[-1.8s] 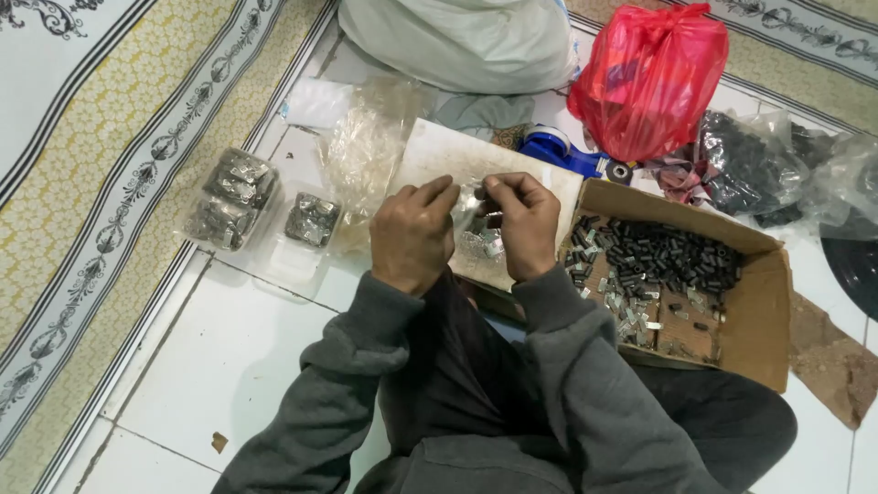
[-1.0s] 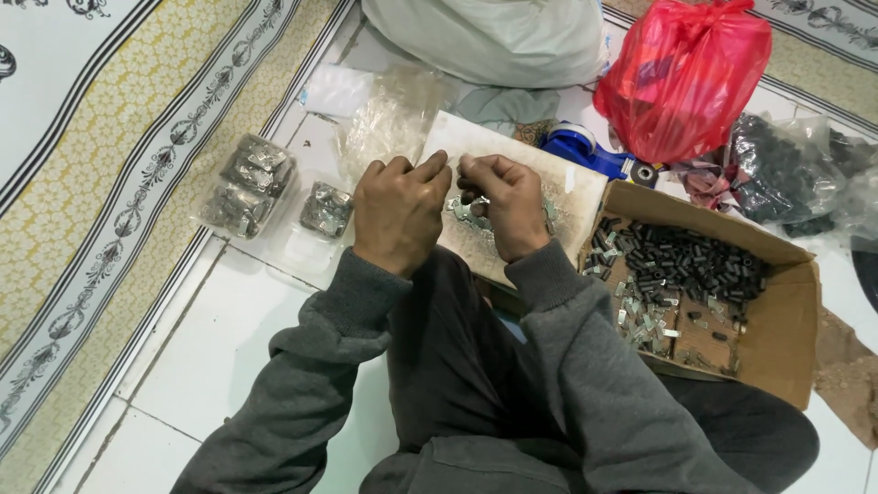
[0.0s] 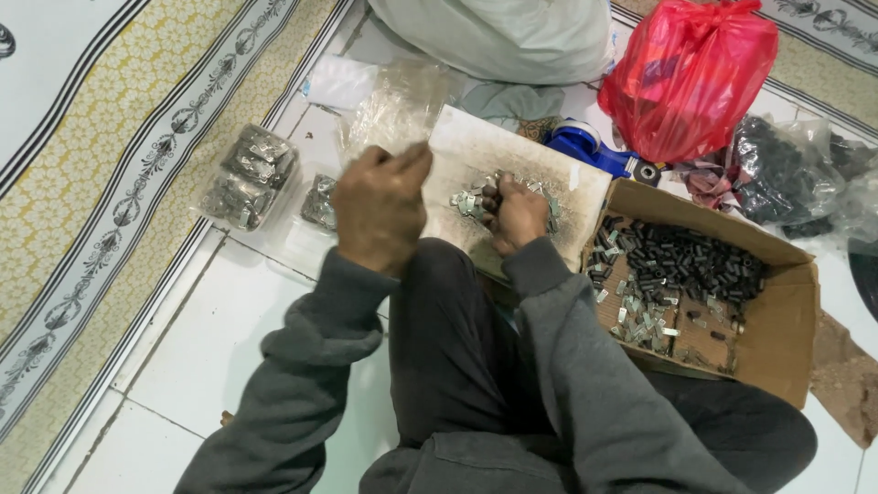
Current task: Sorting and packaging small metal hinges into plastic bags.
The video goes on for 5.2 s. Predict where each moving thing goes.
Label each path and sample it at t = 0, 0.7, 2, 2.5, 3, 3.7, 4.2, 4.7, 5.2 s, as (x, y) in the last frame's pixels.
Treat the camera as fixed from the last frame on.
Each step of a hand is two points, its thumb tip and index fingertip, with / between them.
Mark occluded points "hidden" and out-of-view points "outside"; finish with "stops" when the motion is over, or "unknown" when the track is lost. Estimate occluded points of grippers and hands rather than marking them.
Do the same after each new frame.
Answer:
clear plastic bag: (428, 185) (401, 163) (421, 163) (422, 162) (444, 163) (502, 185) (470, 161) (468, 151) (466, 169)
left hand: (413, 170)/(432, 164) (372, 146)/(400, 119) (388, 143)/(417, 125) (395, 142)/(420, 114) (415, 153)/(439, 129) (490, 194)/(508, 181) (493, 186)/(513, 172) (498, 196)/(521, 169) (501, 204)/(519, 175)
right hand: (502, 174)/(489, 186) (410, 225)/(408, 207) (360, 296)/(362, 294) (453, 223)/(454, 203) (502, 323)/(516, 313) (509, 205)/(525, 191) (517, 218)/(537, 174) (502, 196)/(511, 196) (521, 186)/(531, 197)

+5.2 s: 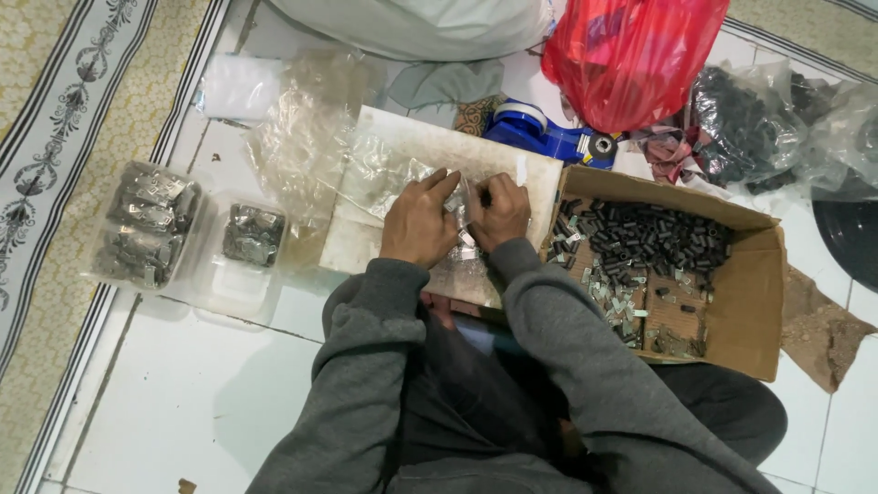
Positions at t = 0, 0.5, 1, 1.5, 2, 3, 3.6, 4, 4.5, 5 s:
clear plastic bag: (398, 178) (401, 186) (403, 184) (403, 188) (402, 188) (405, 182) (405, 172) (442, 169) (442, 130) (383, 128)
handful of small metal hinges: (483, 203) (512, 193) (521, 196) (487, 185) (490, 188) hidden hidden hidden hidden hidden
left hand: (443, 214)/(459, 177) (452, 214)/(465, 181) (455, 220)/(468, 185) (463, 221)/(467, 185) (465, 218)/(464, 183) (462, 219)/(469, 183) (447, 203)/(461, 168) (416, 156)/(434, 130) (399, 110)/(420, 101) (307, 91)/(364, 58)
right hand: (467, 183)/(479, 193) (518, 143)/(509, 179) (551, 137)/(541, 177) (496, 145)/(493, 182) (506, 158)/(497, 176) (477, 172)/(478, 171) (483, 198)/(487, 175) (478, 153)/(470, 141) (492, 97)/(470, 79) (448, 241)/(513, 184)

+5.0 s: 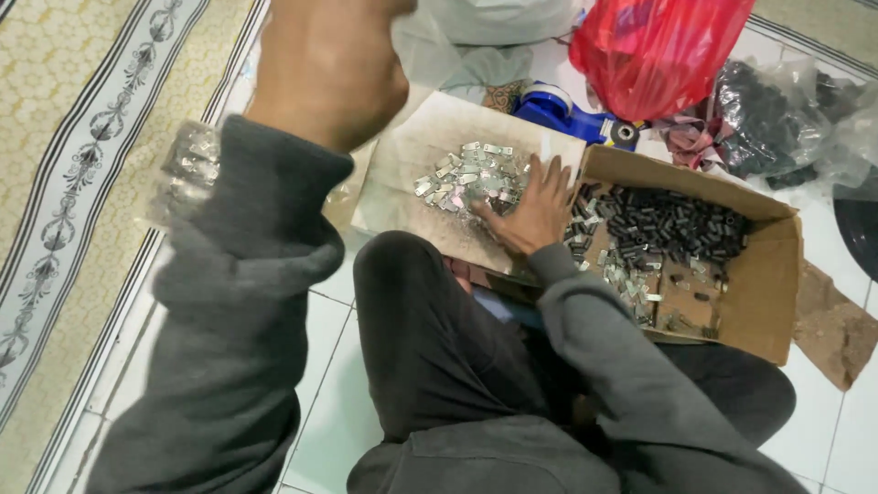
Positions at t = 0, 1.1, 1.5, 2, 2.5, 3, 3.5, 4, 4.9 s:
clear plastic bag: (425, 75) (425, 148) (421, 151) (421, 152) (420, 152) (420, 153) (420, 155) (421, 154) (475, 144)
handful of small metal hinges: hidden (528, 177) (557, 159) (558, 154) (530, 158) (522, 158) hidden hidden hidden
left hand: (363, 34)/(414, 8) (493, 173)/(504, 147) (495, 175)/(507, 150) (496, 178)/(506, 149) (497, 178)/(506, 150) (498, 181)/(504, 149) (496, 183)/(502, 150) (497, 190)/(504, 150) (448, 137)/(466, 134)
right hand: (472, 204)/(535, 155) (535, 143)/(527, 166) (572, 127)/(557, 151) (567, 113)/(561, 146) (542, 115)/(541, 146) (545, 142)/(531, 137) (543, 143)/(524, 144) (565, 144)/(524, 144) (503, 132)/(502, 124)

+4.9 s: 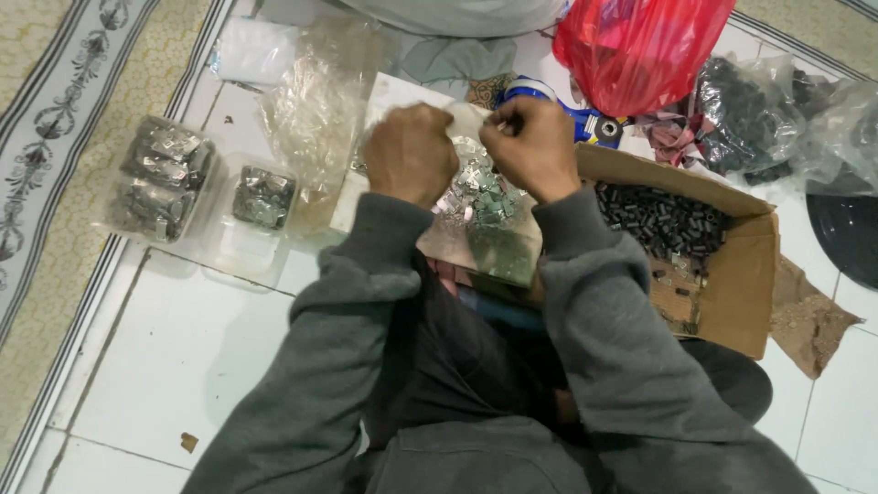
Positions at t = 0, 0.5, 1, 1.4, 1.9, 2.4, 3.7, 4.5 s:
clear plastic bag: (460, 144) (369, 112) (368, 153) (397, 151) (411, 153) stops
handful of small metal hinges: hidden hidden hidden hidden hidden hidden (538, 171) (558, 166)
left hand: (431, 137)/(450, 134) (291, 62)/(324, 77) (385, 110)/(399, 126) (476, 162)/(492, 151) (485, 174)/(497, 153) (475, 168)/(487, 142) (492, 186)/(495, 156) (488, 185)/(502, 159)
right hand: (489, 132)/(488, 124) (432, 33)/(441, 42) (429, 194)/(426, 193) (474, 208)/(506, 149) (485, 173)/(496, 163) (499, 155)/(510, 168) (519, 143)/(526, 162) (570, 123)/(563, 139)

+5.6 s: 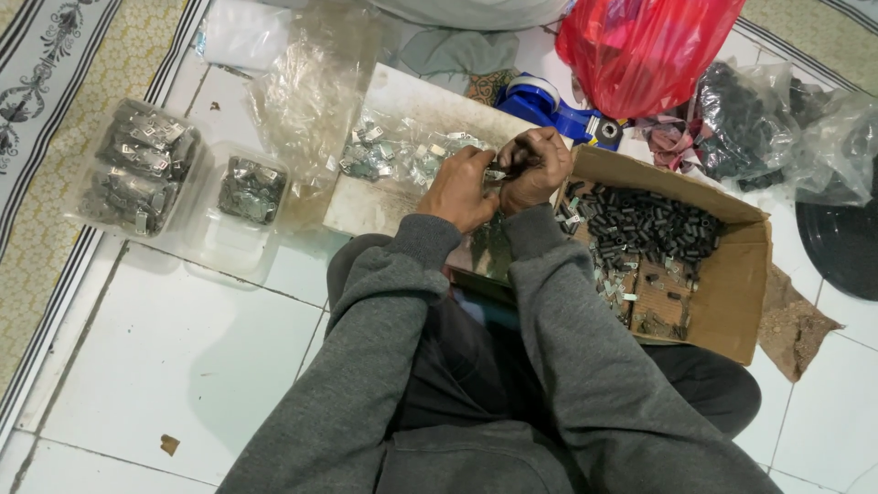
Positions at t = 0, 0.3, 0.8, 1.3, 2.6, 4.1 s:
clear plastic bag: (406, 156) (405, 156) (403, 156) (409, 155) (390, 114) (399, 153)
left hand: (492, 193)/(493, 155) (491, 194)/(492, 156) (486, 194)/(489, 156) (477, 183)/(489, 154) (345, 52)/(361, 12) (491, 164)/(502, 124)
right hand: (530, 134)/(523, 142) (529, 142)/(518, 141) (516, 147)/(510, 148) (479, 182)/(485, 181) (420, 37)/(433, 23) (486, 159)/(489, 162)

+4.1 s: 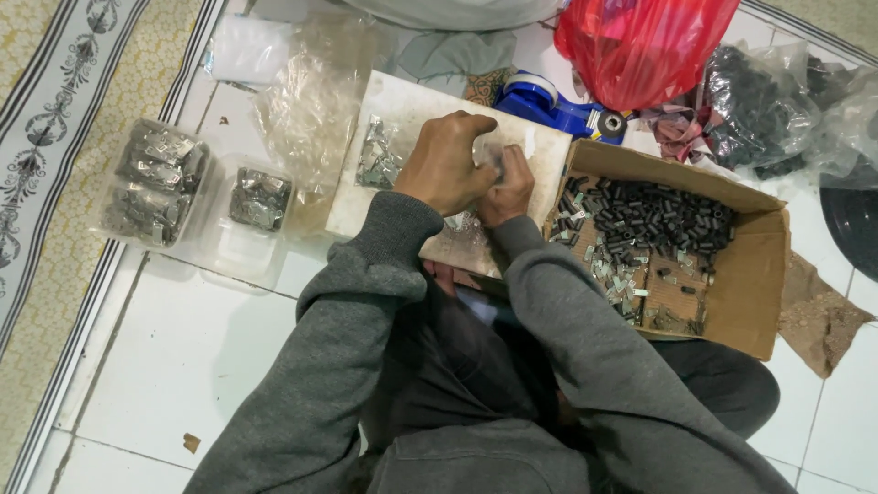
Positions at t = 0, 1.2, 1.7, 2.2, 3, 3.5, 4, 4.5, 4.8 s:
clear plastic bag: (391, 155) (415, 161) (417, 159) (416, 161) (416, 162) (416, 162) (412, 161) (379, 117) (380, 135)
handful of small metal hinges: hidden (520, 175) (550, 167) (541, 168) (531, 166) hidden hidden hidden hidden
left hand: (482, 162)/(491, 121) (496, 185)/(514, 187) (500, 192)/(510, 159) (506, 195)/(508, 157) (508, 193)/(507, 152) (506, 191)/(507, 152) (497, 180)/(497, 139) (345, 55)/(358, 31) (331, 108)/(320, 83)
right hand: (483, 157)/(486, 160) (513, 152)/(508, 134) (578, 114)/(552, 144) (567, 123)/(550, 153) (555, 149)/(548, 155) (562, 171)/(532, 148) (518, 165)/(531, 117) (409, 57)/(406, 38) (440, 62)/(449, 63)

